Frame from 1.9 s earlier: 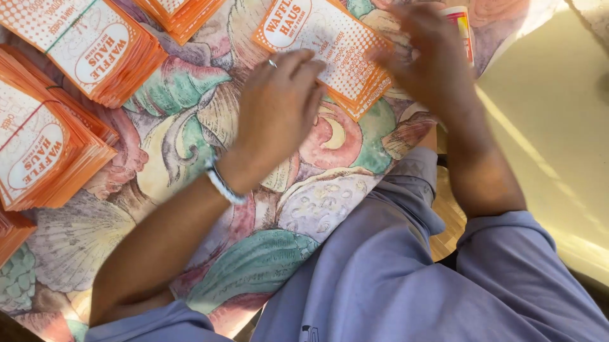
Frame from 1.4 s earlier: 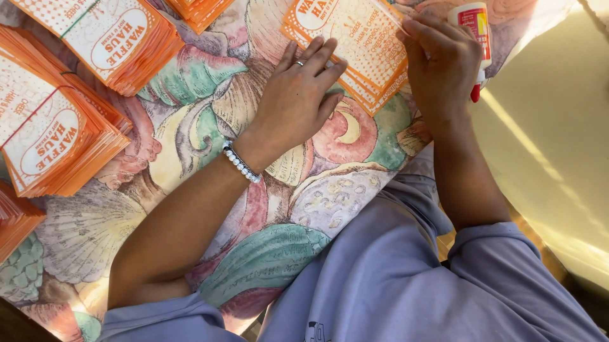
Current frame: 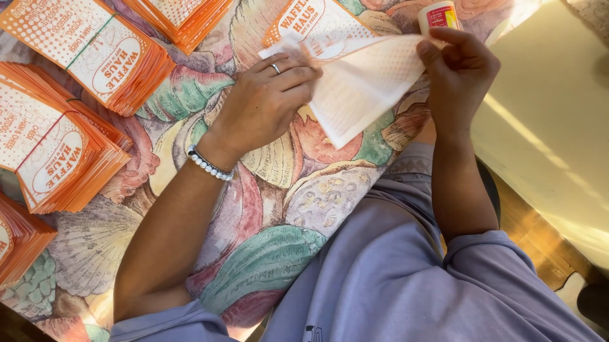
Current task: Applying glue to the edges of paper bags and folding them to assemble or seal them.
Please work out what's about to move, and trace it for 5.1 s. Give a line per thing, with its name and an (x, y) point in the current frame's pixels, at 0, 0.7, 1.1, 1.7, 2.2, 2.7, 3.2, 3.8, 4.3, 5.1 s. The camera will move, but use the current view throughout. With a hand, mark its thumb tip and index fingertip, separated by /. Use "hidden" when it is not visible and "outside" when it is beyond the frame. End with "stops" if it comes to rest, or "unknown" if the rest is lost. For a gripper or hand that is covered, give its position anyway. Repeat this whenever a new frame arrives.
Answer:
white glue bottle with red tip: (440, 21) (441, 44) (497, 57) (382, 150) (386, 163) (402, 155) (422, 139) (416, 145) (415, 141) (431, 120)
orange and white Waffle Haus paper bag: (354, 76) (342, 97) (351, 96) (360, 101) stops
left hand: (303, 92)/(313, 91) (343, 122)/(363, 91) (327, 157)/(357, 103) (334, 163)/(366, 108) stops
right hand: (422, 40)/(429, 35) (438, 45)/(456, 34) (496, 48)/(509, 50) (354, 158)/(378, 145) (366, 158)/(421, 146) (388, 150)/(435, 149) (406, 138)/(463, 144) (404, 140)/(459, 144) (409, 133)/(459, 138) (426, 112)/(450, 116)

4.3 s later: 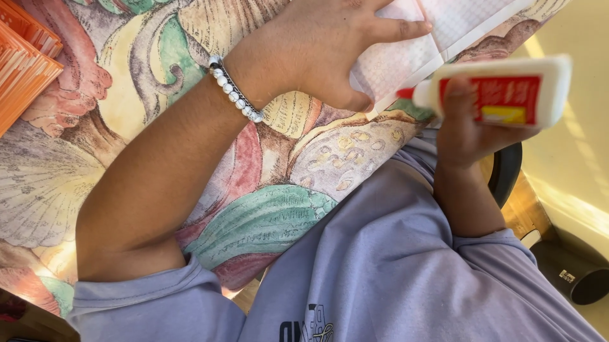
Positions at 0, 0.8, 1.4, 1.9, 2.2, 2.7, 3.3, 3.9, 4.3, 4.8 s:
white glue bottle with red tip: (493, 93) (537, 65) (540, 66) (512, 85) (476, 108) (547, 60) outside (489, 107) (487, 108) (474, 120)
orange and white Waffle Haus paper bag: (419, 27) (419, 23) (419, 22) (422, 23) (422, 24) (421, 25) (382, 31) (401, 32) (408, 36) (400, 39)
left hand: (367, 107)/(428, 23) (368, 107)/(428, 26) (364, 107)/(428, 27) (365, 107)/(429, 28) (369, 108)/(428, 28) (368, 110)/(429, 28) (403, 88)/(441, 28) (416, 98)/(443, 47) (402, 111)/(430, 54) (397, 111)/(428, 57)
right hand: (466, 78)/(540, 95) (507, 51)/(540, 61) (509, 57)/(562, 66) (482, 76)/(536, 89) (454, 95)/(532, 108) (521, 45)/(554, 58) outside (451, 104)/(522, 103) (447, 101)/(522, 108) (435, 113)/(482, 104)

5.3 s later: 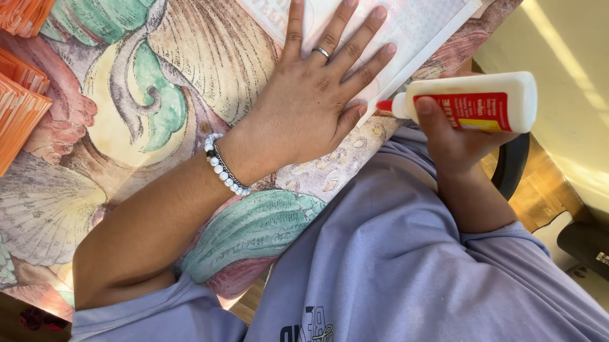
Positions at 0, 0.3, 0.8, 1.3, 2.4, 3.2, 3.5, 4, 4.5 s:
white glue bottle with red tip: (466, 103) (524, 58) (530, 47) (563, 14) outside outside outside stops
orange and white Waffle Haus paper bag: (362, 28) (361, 27) (358, 24) (356, 20) outside outside outside (390, 32) (384, 21)
left hand: (370, 105)/(395, 45) (369, 105)/(398, 45) (371, 108)/(400, 43) (372, 111)/(400, 42) (374, 110)/(401, 43) (349, 96)/(399, 70) (339, 96)/(391, 78) (330, 93)/(402, 74) outside
right hand: (438, 88)/(533, 95) (478, 54)/(551, 62) (493, 40)/(549, 48) (535, 2)/(590, 2) outside unknown

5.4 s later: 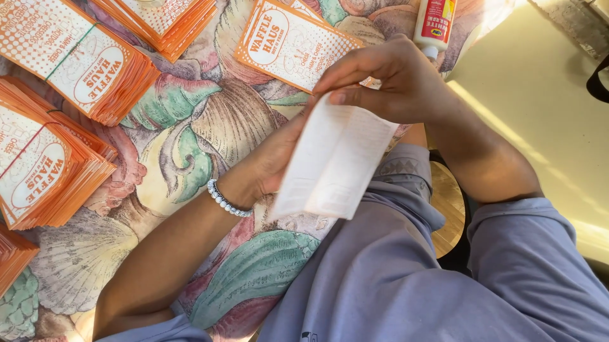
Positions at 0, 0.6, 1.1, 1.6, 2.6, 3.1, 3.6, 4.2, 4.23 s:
orange and white Waffle Haus paper bag: (335, 160) (328, 169) (349, 166) (346, 142) (347, 147) (342, 145) (348, 125) (377, 123) (378, 123)
left hand: (322, 108)/(354, 121) (331, 124)/(344, 115) (329, 120)/(326, 119) (318, 107)/(315, 103) (317, 112)/(314, 101) (312, 108)/(311, 103) (309, 101)/(304, 83) (328, 108)/(320, 112) (326, 106)/(318, 111)
right hand: (329, 101)/(318, 95) (366, 131)/(360, 135) (413, 108)/(391, 50) (361, 105)/(399, 32) (386, 97)/(400, 63) (327, 108)/(332, 100) (366, 144)/(386, 67) (424, 118)/(469, 42) (422, 112)/(473, 43)

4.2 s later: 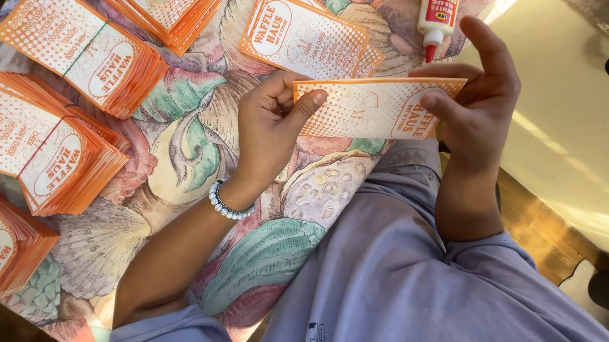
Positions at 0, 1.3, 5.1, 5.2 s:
white glue bottle with red tip: (439, 16) (439, 16) hidden (434, 5)
left hand: (324, 93)/(316, 98) (315, 95)/(319, 90) (324, 131)/(324, 112) (329, 129)/(320, 87)
right hand: (421, 97)/(471, 23) (419, 77)/(447, 34) unknown

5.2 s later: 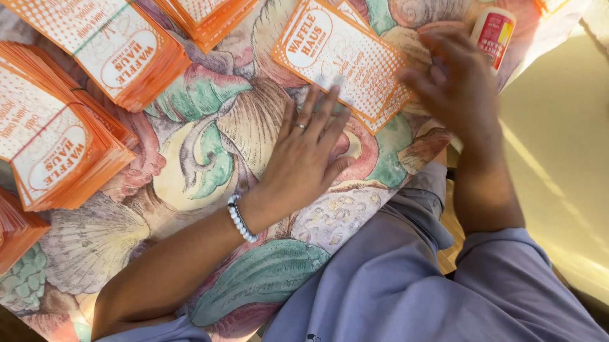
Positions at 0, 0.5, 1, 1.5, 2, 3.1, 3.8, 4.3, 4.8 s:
white glue bottle with red tip: (493, 38) (493, 38) (493, 38) (493, 38) (500, 42) hidden outside (450, 153) (449, 141)
orange and white Waffle Haus paper bag: (341, 63) (360, 60) (351, 67) (331, 97) (361, 93) (358, 90) (358, 92) (363, 93) (366, 93)
left hand: (355, 157)/(352, 111) (359, 145)/(361, 98) (332, 85)/(349, 76) (321, 148)/(315, 141) (358, 142)/(373, 101) (363, 144)/(369, 100) (362, 150)/(367, 105) (354, 145)/(376, 120) (337, 159)/(366, 128)
right hand: (406, 62)/(423, 31) (412, 55)/(419, 54) (379, 109)/(378, 90) (382, 111)/(384, 86) (462, 49)/(512, 31) unknown

